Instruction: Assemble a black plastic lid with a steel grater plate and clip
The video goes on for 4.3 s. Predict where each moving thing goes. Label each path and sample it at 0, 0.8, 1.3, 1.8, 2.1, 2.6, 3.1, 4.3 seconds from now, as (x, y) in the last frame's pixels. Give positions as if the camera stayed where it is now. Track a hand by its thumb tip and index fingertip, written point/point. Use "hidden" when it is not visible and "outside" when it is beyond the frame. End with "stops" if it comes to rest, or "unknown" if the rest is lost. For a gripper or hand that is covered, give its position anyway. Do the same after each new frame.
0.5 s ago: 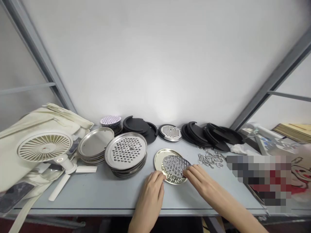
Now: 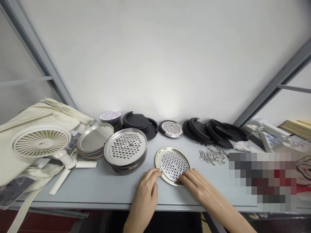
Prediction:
left hand: (153, 183)/(165, 176) (155, 183)/(165, 175) (185, 178)/(171, 154) (183, 177)/(167, 151) (181, 179)/(167, 151) (180, 183)/(169, 153) (179, 184)/(170, 154) (182, 184)/(176, 161)
right hand: (187, 182)/(179, 183) (194, 168)/(190, 167) (190, 166)/(186, 168) (192, 167)/(189, 168) (187, 168)/(182, 155) (186, 173)/(178, 157) (185, 176)/(179, 160) (186, 192)/(174, 157)

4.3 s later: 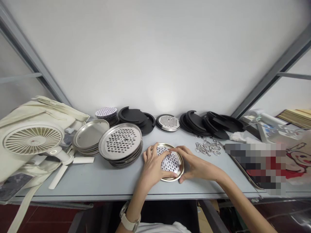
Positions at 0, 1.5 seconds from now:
left hand: (177, 175)/(171, 153) (151, 164)/(154, 159)
right hand: (180, 182)/(169, 149) (174, 164)/(171, 166)

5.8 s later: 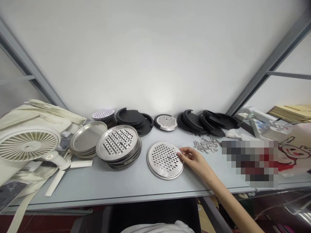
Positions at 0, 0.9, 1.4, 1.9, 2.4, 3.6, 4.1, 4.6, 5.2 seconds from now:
large perforated steel grater plate: (165, 159) (166, 159) (167, 160) (166, 160) (166, 159) (170, 159) (176, 157) (198, 172) (181, 168)
black plastic lid: (129, 116) (129, 116) (129, 116) (129, 116) (129, 116) (132, 117) (136, 111) (170, 163) (172, 166)
right hand: (178, 152)/(179, 152) (179, 151)/(177, 151) (178, 149)/(177, 154) (177, 149)/(178, 148) (178, 149)/(177, 150) (181, 148)/(182, 155) (190, 147)/(187, 153) (207, 157)/(202, 159) (199, 181)/(193, 156)

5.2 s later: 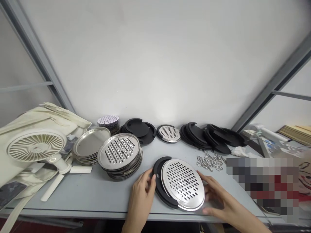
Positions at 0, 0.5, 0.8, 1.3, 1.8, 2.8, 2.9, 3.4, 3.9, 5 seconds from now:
large perforated steel grater plate: (183, 184) (175, 180) (173, 179) (172, 178) (171, 178) (168, 176) (169, 177) hidden hidden hidden
black plastic lid: (173, 182) (171, 181) (170, 180) (169, 178) (167, 178) (166, 177) (167, 178) (176, 170) (166, 182) (159, 177)
left hand: (155, 176)/(153, 171) (153, 176)/(153, 173) (153, 176)/(153, 174) (153, 175)/(154, 175) (152, 175)/(149, 168) (150, 171)/(148, 163) (151, 172)/(149, 164) (147, 177)/(151, 175) (174, 206)/(171, 182) (167, 198)/(175, 175)
right hand: (201, 203)/(196, 172) (191, 198)/(187, 170) (187, 194)/(184, 169) (185, 191)/(183, 169) (186, 191)/(182, 164) (179, 196)/(176, 166) (179, 192)/(177, 167) (190, 171)/(190, 186) (179, 180)/(189, 208) (221, 154)/(227, 156)

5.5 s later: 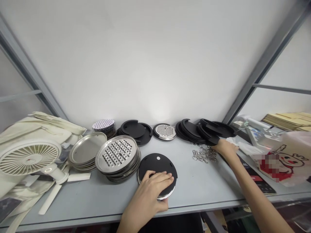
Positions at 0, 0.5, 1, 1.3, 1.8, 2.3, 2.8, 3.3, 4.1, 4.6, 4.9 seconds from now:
black plastic lid: (157, 175) (157, 176) (161, 176) (163, 174) (163, 174) (163, 174) (163, 174) (163, 174) (164, 175) (164, 174) (160, 170)
small metal clip: hidden hidden hidden hidden hidden hidden (201, 146) (197, 145) (170, 160) (173, 158) (176, 157)
left hand: (163, 198)/(178, 180) (155, 187)/(158, 176) (156, 183)/(159, 171) (155, 175)/(160, 169) (156, 174)/(161, 170) (156, 175)/(161, 170) (155, 175)/(161, 171) (154, 176)/(157, 167) (154, 176)/(158, 171) (155, 178)/(158, 173) (165, 177)/(167, 173)

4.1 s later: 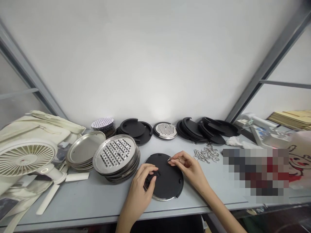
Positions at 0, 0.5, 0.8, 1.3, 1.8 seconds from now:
black plastic lid: (163, 176) (164, 175) (160, 170) (163, 170) (161, 173)
small metal clip: (170, 160) (173, 157) (176, 157) (185, 161) (168, 153)
left hand: (153, 177)/(158, 171) (154, 178)/(157, 173) (164, 178)/(166, 173) (160, 191)/(160, 174) (172, 193)/(174, 181)
right hand: (175, 159)/(173, 158) (176, 159)/(172, 158) (178, 158)/(176, 155) (189, 163)/(184, 166) (171, 151)/(168, 156)

